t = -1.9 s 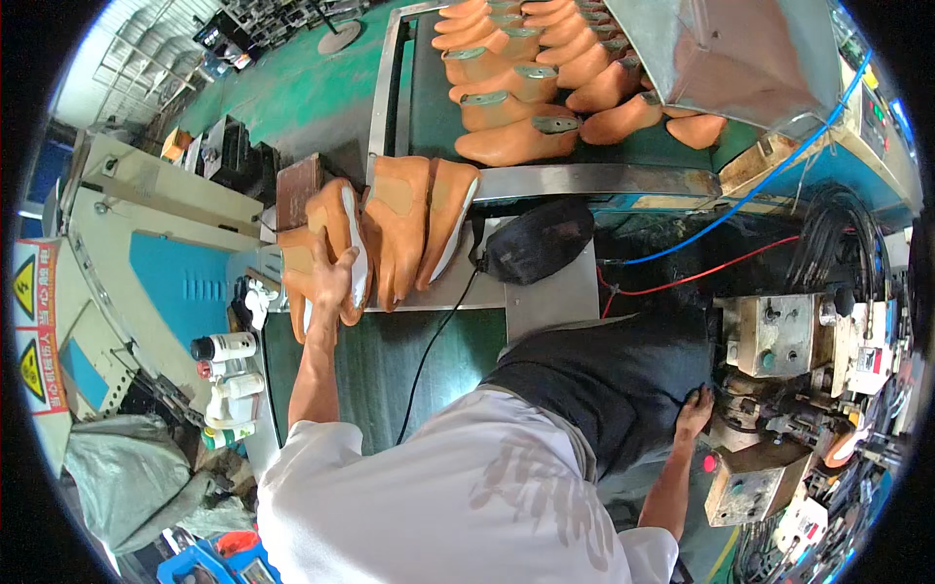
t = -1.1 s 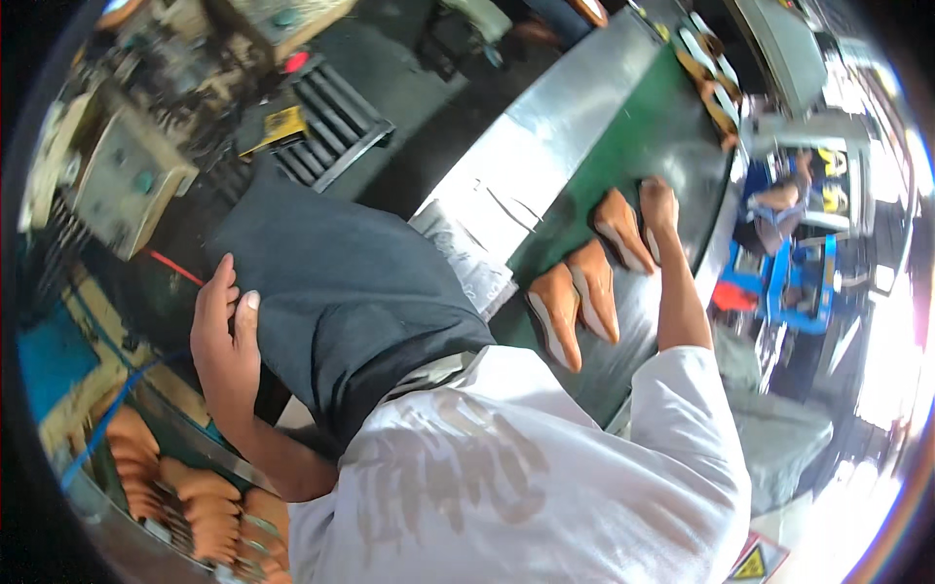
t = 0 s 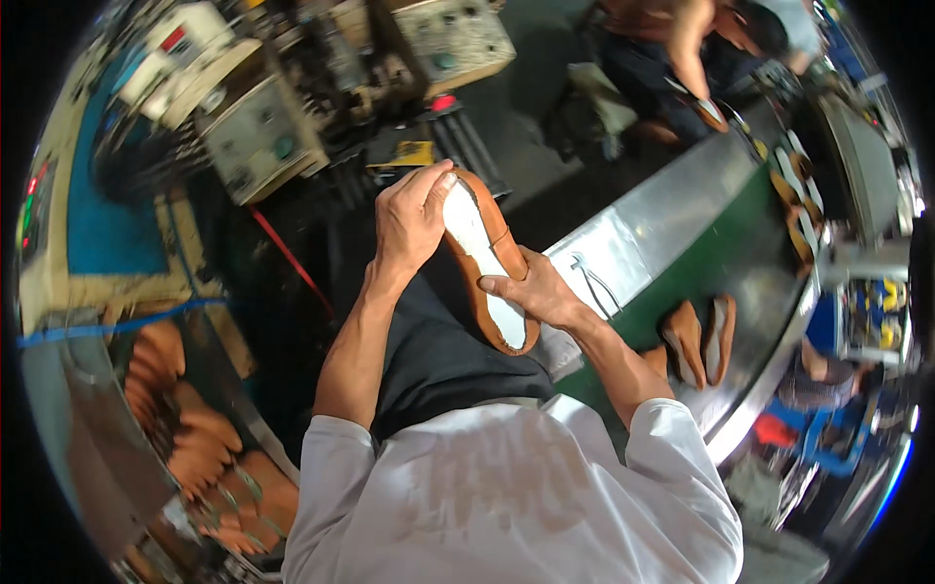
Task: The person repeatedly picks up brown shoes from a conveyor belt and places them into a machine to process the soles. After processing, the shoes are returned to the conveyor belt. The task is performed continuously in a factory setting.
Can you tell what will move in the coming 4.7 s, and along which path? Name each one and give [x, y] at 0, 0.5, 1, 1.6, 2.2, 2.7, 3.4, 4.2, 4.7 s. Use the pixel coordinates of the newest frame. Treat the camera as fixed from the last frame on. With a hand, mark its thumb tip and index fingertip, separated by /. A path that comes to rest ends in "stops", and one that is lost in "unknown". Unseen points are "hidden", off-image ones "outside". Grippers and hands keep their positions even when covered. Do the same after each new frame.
brown ankle boot on a last: [292, 2] [292, 2] [292, 2] outside [255, 270] [287, 303] [302, 315] [293, 235] [247, 383]
brown ankle boot on a last: [485, 263] [411, 264] [407, 243] outside outside outside [316, 13] outside outside
left hand: [450, 177]/[450, 162] [399, 210]/[387, 200] [367, 201]/[370, 191] outside/[332, 7] [266, 314]/[268, 267] [300, 347]/[299, 291] [310, 351]/[314, 304] [281, 256]/[305, 239] [257, 375]/[257, 356]
right hand: [484, 284]/[490, 262] [454, 330]/[437, 264] [457, 318]/[423, 276] [466, 116]/[446, 50] [354, 48]/[348, 3] [336, 56]/[324, 14] [321, 76]/[318, 24] [289, 11]/outside [333, 19]/outside

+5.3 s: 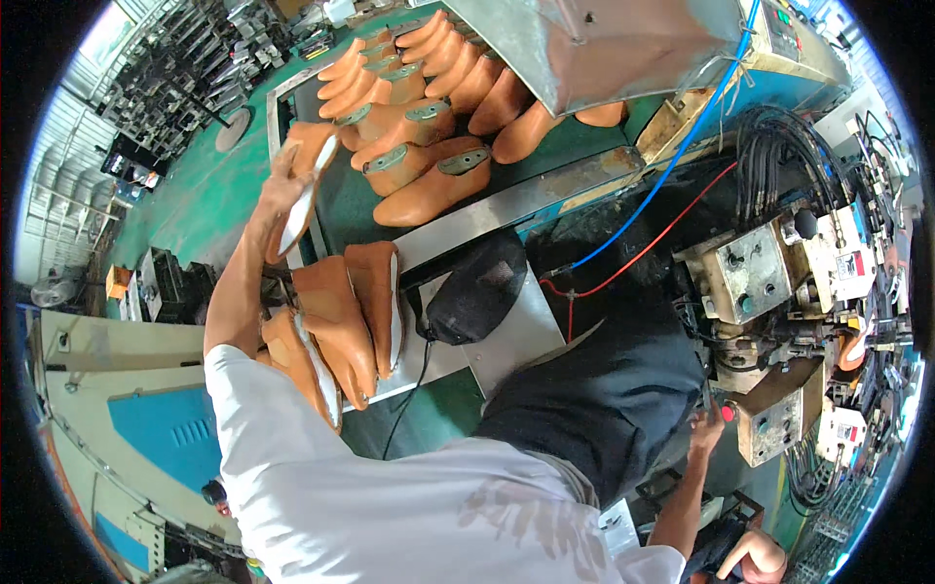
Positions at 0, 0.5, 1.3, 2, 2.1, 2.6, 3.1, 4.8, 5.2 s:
brown ankle boot on a last: [299, 187] [317, 194] hidden hidden hidden hidden hidden hidden hidden
brown ankle boot on a last: [852, 347] [852, 347] [852, 347] [852, 347] [852, 347] [852, 347] [852, 347] [832, 357] [800, 327]
brown ankle boot on a last: [649, 574] [649, 574] [649, 574] outside outside [687, 479] [700, 447] [829, 433] [828, 367]
left hand: [316, 178]/[297, 149] [297, 228]/[323, 199] [627, 428]/[634, 433] [612, 537]/[621, 542] [620, 553]/[637, 555] [737, 440]/[742, 439] [725, 414]/[720, 419] [820, 347]/[820, 336] [754, 316]/[757, 317]
right hand: [702, 411]/[710, 397] [705, 444]/[711, 434] outside [498, 548]/[481, 547] [548, 548]/[533, 547] [655, 474]/[668, 478] [620, 440]/[673, 449] [777, 459]/[815, 440] [795, 383]/[825, 367]

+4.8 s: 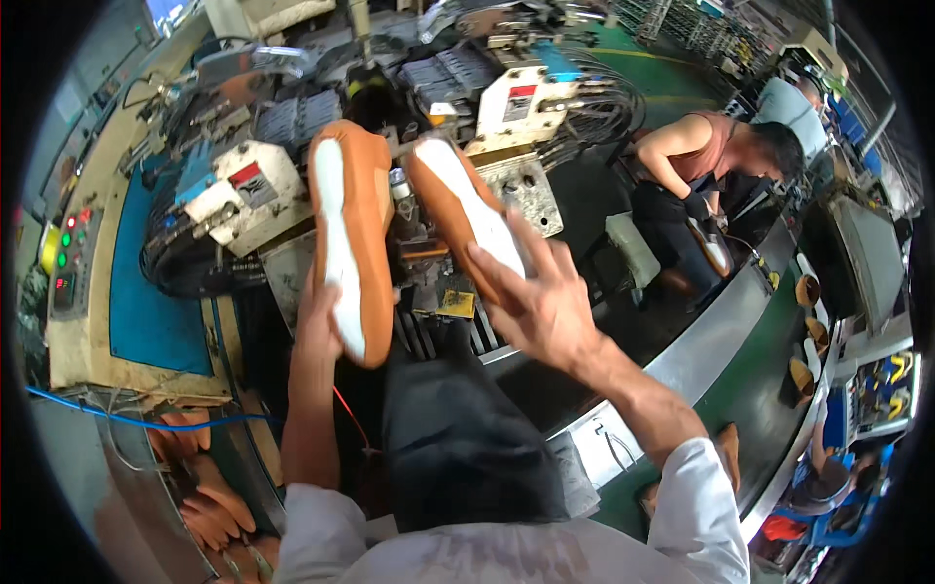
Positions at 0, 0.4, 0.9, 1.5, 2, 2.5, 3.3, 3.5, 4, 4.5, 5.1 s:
brown ankle boot on a last: [351, 241] [274, 410] [294, 464] [318, 472] [345, 418] [330, 390] outside outside outside outside outside
brown ankle boot on a last: [470, 219] [376, 188] [377, 192] [380, 197] [365, 130] [365, 103] [371, 159] stops
left hand: [334, 279]/[341, 237] [293, 470]/[310, 402] [313, 494]/[316, 444] [330, 491]/[325, 445] [352, 480]/[351, 427] [327, 441]/[365, 396] outside outside outside outside outside
right hand: [504, 320]/[474, 263] [414, 251]/[389, 203] [416, 242]/[396, 201] [409, 246]/[396, 204] [375, 173]/[371, 136] [371, 147]/[367, 111] [501, 333]/[493, 326] [506, 315]/[498, 309] [547, 317]/[541, 307] [514, 312]/[506, 305] [520, 316]/[515, 309]

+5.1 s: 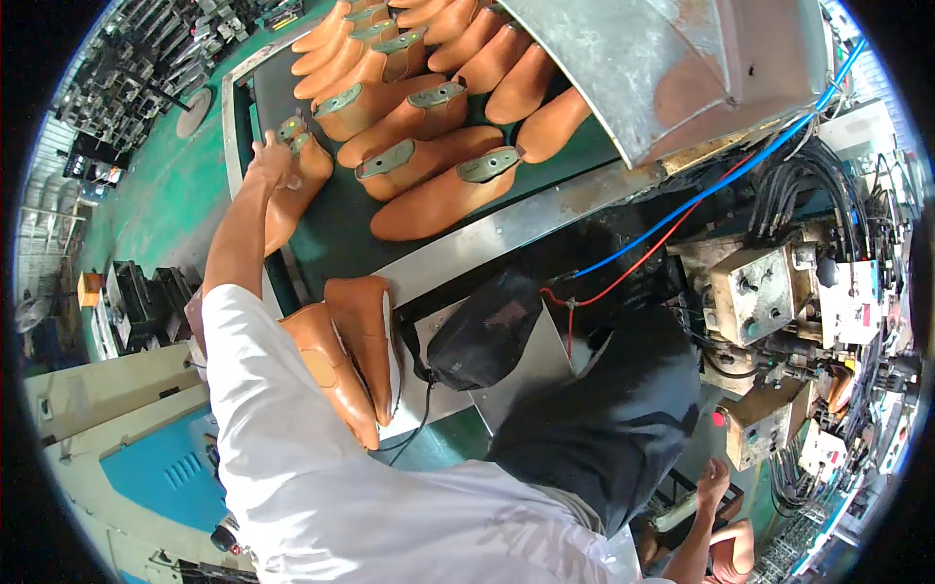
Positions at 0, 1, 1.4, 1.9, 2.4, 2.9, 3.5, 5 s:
brown ankle boot on a last: [289, 139] [271, 150] [265, 116] [265, 116] [262, 89] [260, 73] [255, 68] hidden
brown ankle boot on a last: [295, 193] [276, 170] [257, 117] [258, 86] [272, 65] [270, 55] [261, 48] hidden
left hand: [289, 191]/[282, 154] [294, 196]/[278, 158] [263, 164]/[257, 139] [256, 141]/[250, 117] [262, 125]/[274, 84] [259, 101]/[267, 71] [261, 87]/[273, 63] [665, 462]/[665, 464]
right hand: [712, 465]/[715, 459] [758, 163]/[797, 81] [726, 79]/[752, 25] [786, 143]/[823, 125] [739, 103]/[769, 78] [715, 89]/[748, 75] [705, 96]/[739, 86] [426, 556]/[435, 566]

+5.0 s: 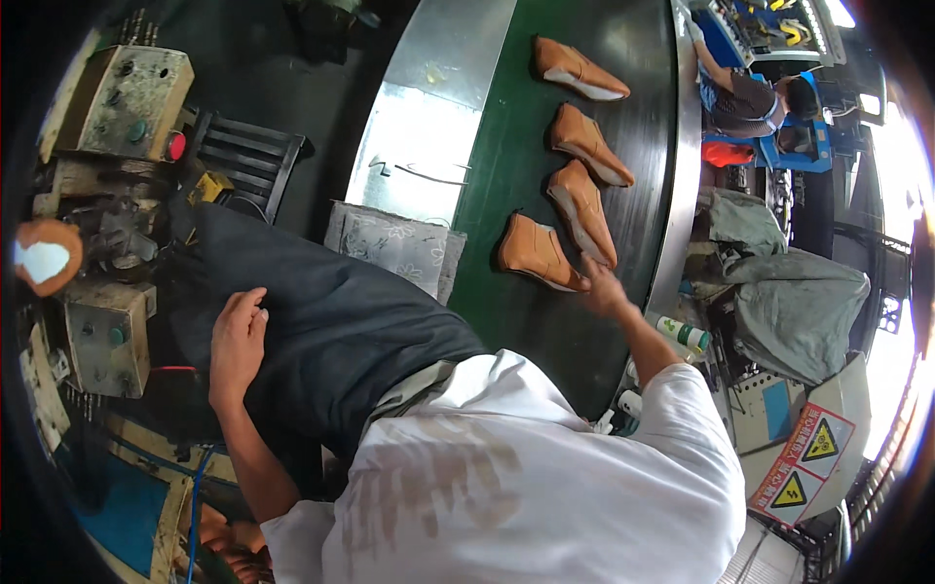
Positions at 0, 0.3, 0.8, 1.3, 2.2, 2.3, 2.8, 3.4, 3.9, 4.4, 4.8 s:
brown ankle boot on a last: [47, 255] [47, 255] [47, 255] [47, 255] [47, 255] [47, 255] [47, 255] [49, 358] [204, 395] [220, 391] [222, 388]
brown ankle boot on a last: [539, 254] [547, 264] [332, 237] [256, 344] [271, 276] [253, 253] [249, 115] hidden [51, 194] [55, 199] [55, 174]
left hand: [266, 306]/[267, 285] [323, 241]/[328, 218] [234, 217]/[219, 200] [178, 422]/[163, 360] [215, 279]/[218, 265] [194, 271]/[200, 264] [123, 249]/[129, 249] [61, 402]/[71, 314] [197, 416]/[208, 380] [211, 409]/[216, 385] [215, 406]/[217, 382]
right hand: [578, 279]/[587, 255] [547, 288]/[563, 266] [333, 293]/[350, 254] [312, 337]/[246, 289] [305, 320]/[239, 315] [304, 298]/[247, 276] [274, 175]/[232, 129] unknown

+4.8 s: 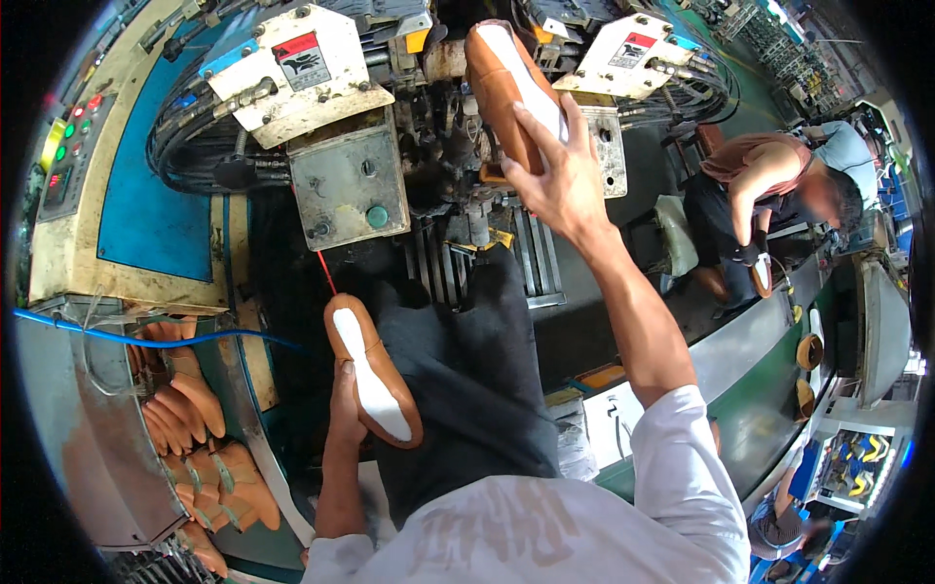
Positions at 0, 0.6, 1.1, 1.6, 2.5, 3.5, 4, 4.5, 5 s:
brown ankle boot on a last: [373, 371] [380, 361] [386, 361] [375, 367] [387, 359] [385, 362] [353, 412] [265, 556] [248, 549]
brown ankle boot on a last: [517, 96] [523, 84] [498, 107] [478, 129] [506, 112] [474, 21] [457, 26] [443, 56] [443, 56]
left hand: [344, 364]/[358, 349] [357, 351]/[363, 336] [363, 349]/[365, 330] [352, 357]/[353, 342] [363, 351]/[365, 332] [367, 357]/[361, 339] [324, 400]/[337, 385] [243, 554]/[236, 547] [268, 557]/[249, 546]
right hand: [511, 163]/[516, 104] [510, 151]/[518, 93] [461, 179]/[474, 114] [466, 203]/[477, 183] [478, 198]/[473, 135] [449, 77]/[455, 20] [468, 119]/[449, 62] [120, 449]/[103, 431] unknown

